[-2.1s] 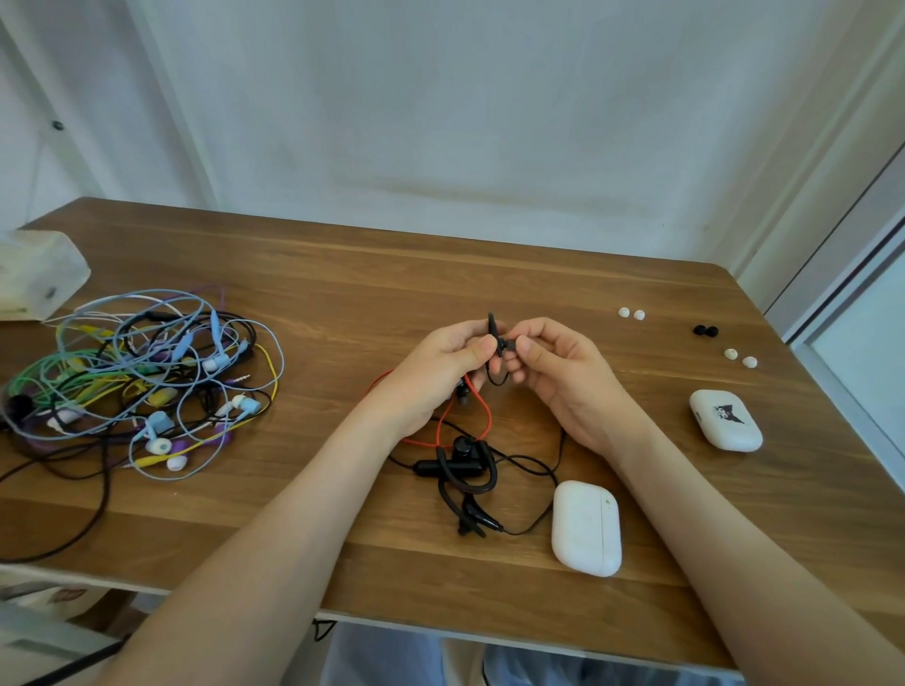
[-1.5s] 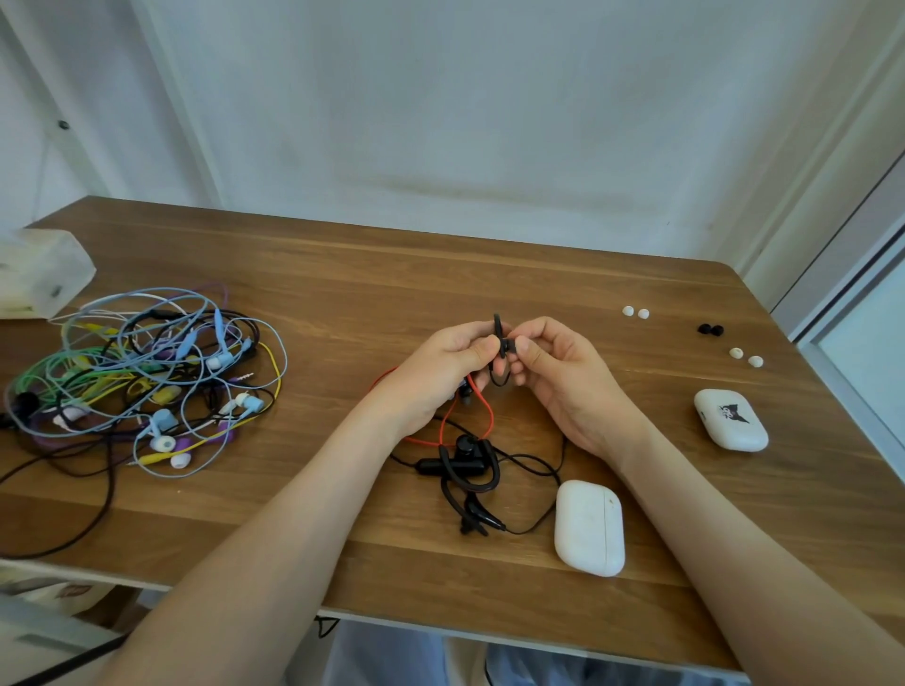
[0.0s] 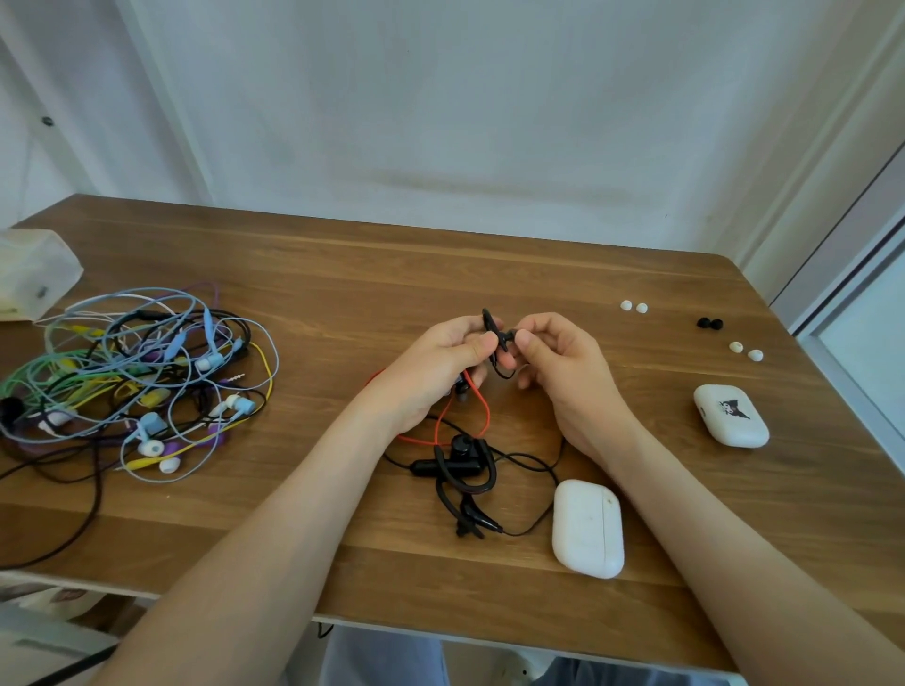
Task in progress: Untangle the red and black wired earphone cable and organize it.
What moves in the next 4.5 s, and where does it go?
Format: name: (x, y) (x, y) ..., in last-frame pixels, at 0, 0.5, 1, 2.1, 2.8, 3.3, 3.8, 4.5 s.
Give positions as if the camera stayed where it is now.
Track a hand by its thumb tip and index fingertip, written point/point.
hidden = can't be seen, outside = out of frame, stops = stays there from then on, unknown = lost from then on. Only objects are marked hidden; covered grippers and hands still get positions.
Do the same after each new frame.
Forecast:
black ear-hook earphones with inline remote: (474, 460) (473, 460) (474, 461) (474, 459) (460, 453) (431, 415) (412, 402) (399, 414)
red-cabled ear-hook earphones: (450, 413) (450, 414) (450, 415) (451, 418) (428, 371) (396, 427) (372, 382) (354, 389)
left hand: (494, 334)/(509, 327) (494, 337)/(513, 328) (497, 337)/(516, 334) (497, 335)/(511, 329) (450, 202)/(455, 233) (495, 301)/(476, 323) (390, 160)/(418, 182) (349, 112)/(389, 122)
right hand: (517, 335)/(505, 334) (521, 335)/(516, 339) (514, 340)/(510, 345) (512, 335)/(511, 339) (530, 323)/(538, 359) (457, 195)/(447, 177) (423, 354)/(414, 368) (415, 391)/(409, 394)

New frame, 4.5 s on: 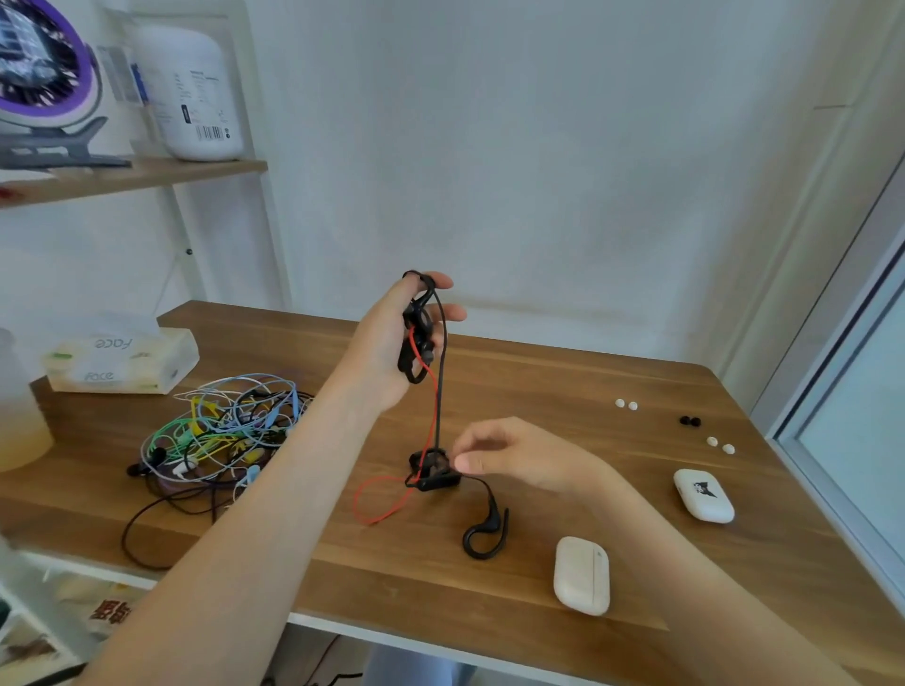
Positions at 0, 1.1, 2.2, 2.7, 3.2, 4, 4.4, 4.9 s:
black ear-hook earphones with inline remote: (443, 470) (492, 405) (448, 471) (408, 448) (460, 376) (505, 420) (508, 436) (525, 464)
red-cabled ear-hook earphones: (424, 441) (415, 452) (393, 476) stops
left hand: (427, 279)/(450, 286) (336, 308)/(358, 315) (325, 375)/(313, 386) (349, 300)/(366, 329) (382, 302)/(382, 326) (463, 378)/(463, 370) (463, 399)/(476, 386) (494, 388)/(503, 389)
right hand: (453, 456)/(447, 459) (628, 378)/(610, 378) (430, 437)/(474, 411) (354, 432)/(363, 448) (521, 355)/(518, 394) (551, 381)/(544, 382) (534, 418)/(543, 418) (521, 389)/(508, 378)

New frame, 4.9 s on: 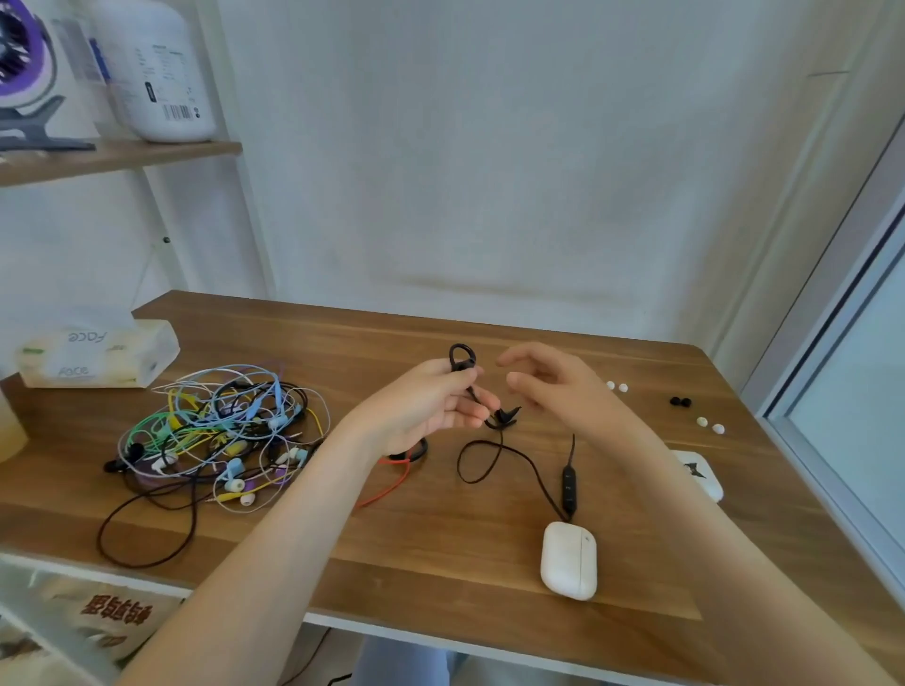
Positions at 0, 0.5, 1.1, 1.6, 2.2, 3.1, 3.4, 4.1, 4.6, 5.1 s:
black ear-hook earphones with inline remote: (512, 450) (477, 438) (455, 433) (464, 432) (401, 491) (444, 492) (455, 489) stops
red-cabled ear-hook earphones: (396, 467) (396, 467) (396, 467) (367, 485) (414, 442) (415, 464) (419, 461) (436, 363) (432, 392) (454, 404)
left hand: (479, 373)/(489, 374) (420, 352)/(433, 367) (390, 373)/(392, 380) (343, 377)/(336, 385) (348, 417)/(363, 424) (369, 465)/(352, 466) (398, 454)/(394, 407) (406, 356)/(415, 361) (449, 388)/(447, 370) (458, 382)/(456, 384)
right hand: (507, 373)/(494, 363) (501, 418)/(493, 397) (505, 396)/(482, 395) (329, 449)/(317, 446) (411, 354)/(398, 348) (437, 425)/(432, 416) (443, 406)/(440, 405) (480, 374)/(471, 371) (451, 386)/(449, 390) (474, 383)/(467, 388)

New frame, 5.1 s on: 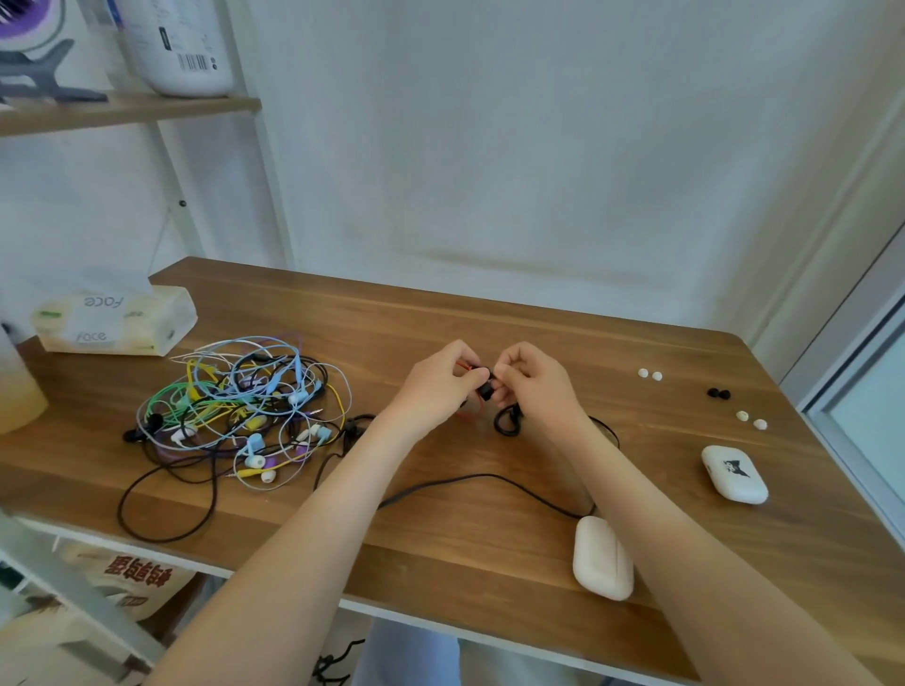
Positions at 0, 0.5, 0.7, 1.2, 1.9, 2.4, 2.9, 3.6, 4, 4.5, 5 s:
black ear-hook earphones with inline remote: (488, 475) (488, 475) (488, 475) (488, 475) (449, 484) (482, 485) (529, 502) (530, 505) stops
red-cabled ear-hook earphones: (484, 388) (483, 390) (480, 389) (471, 390) (465, 407) (480, 386) stops
left hand: (487, 364)/(484, 366) (481, 371)/(482, 374) (477, 369)/(483, 373) (450, 360)/(471, 349) (346, 422)/(353, 431) (452, 412)/(448, 395) (517, 418)/(518, 401) (576, 382)/(569, 386) (555, 395)/(559, 393) (563, 398)/(575, 410) (562, 402)/(571, 410)
right hand: (503, 366)/(496, 370) (508, 372)/(499, 376) (504, 373)/(496, 378) (497, 368)/(493, 371) (493, 384)/(481, 387) (530, 412)/(525, 425) (569, 421)/(562, 435) (570, 389)/(557, 397) (583, 383)/(574, 379) (573, 392)/(565, 390) (568, 399)/(565, 406)

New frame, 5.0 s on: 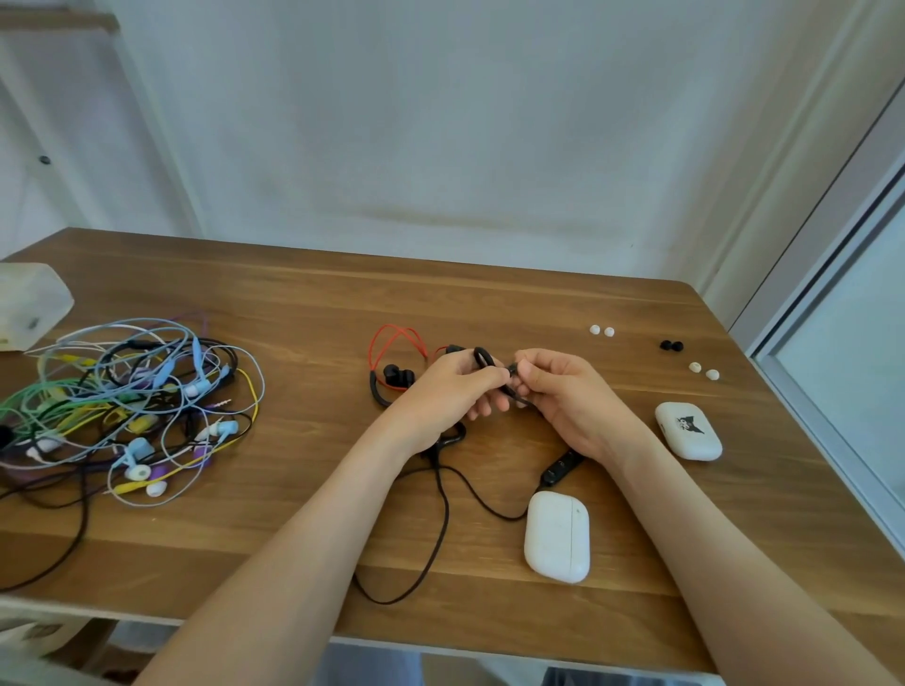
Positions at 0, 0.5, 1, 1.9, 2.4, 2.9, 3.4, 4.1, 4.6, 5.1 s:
black ear-hook earphones with inline remote: (474, 492) (474, 492) (473, 493) (473, 497) (472, 492) (444, 461) (382, 463) (235, 465) stops
red-cabled ear-hook earphones: (400, 359) (400, 359) (400, 359) (400, 359) (400, 359) (400, 359) (400, 359) (386, 380) (501, 376) (522, 366)
left hand: (506, 369)/(516, 377) (506, 373)/(513, 383) (506, 371)/(510, 381) (497, 375)/(507, 363) (490, 357)/(486, 351) (387, 414)/(402, 412) (360, 448)/(334, 399) (360, 356)/(384, 348) (480, 363)/(483, 342) (502, 341)/(492, 334)
right hand: (513, 365)/(509, 373) (513, 369)/(509, 381) (515, 370)/(510, 371) (505, 372)/(507, 368) (536, 432)/(542, 409) (445, 444)/(423, 402) (338, 421)/(334, 414) (449, 367)/(448, 363) (609, 336)/(592, 327) (664, 333)/(655, 335)

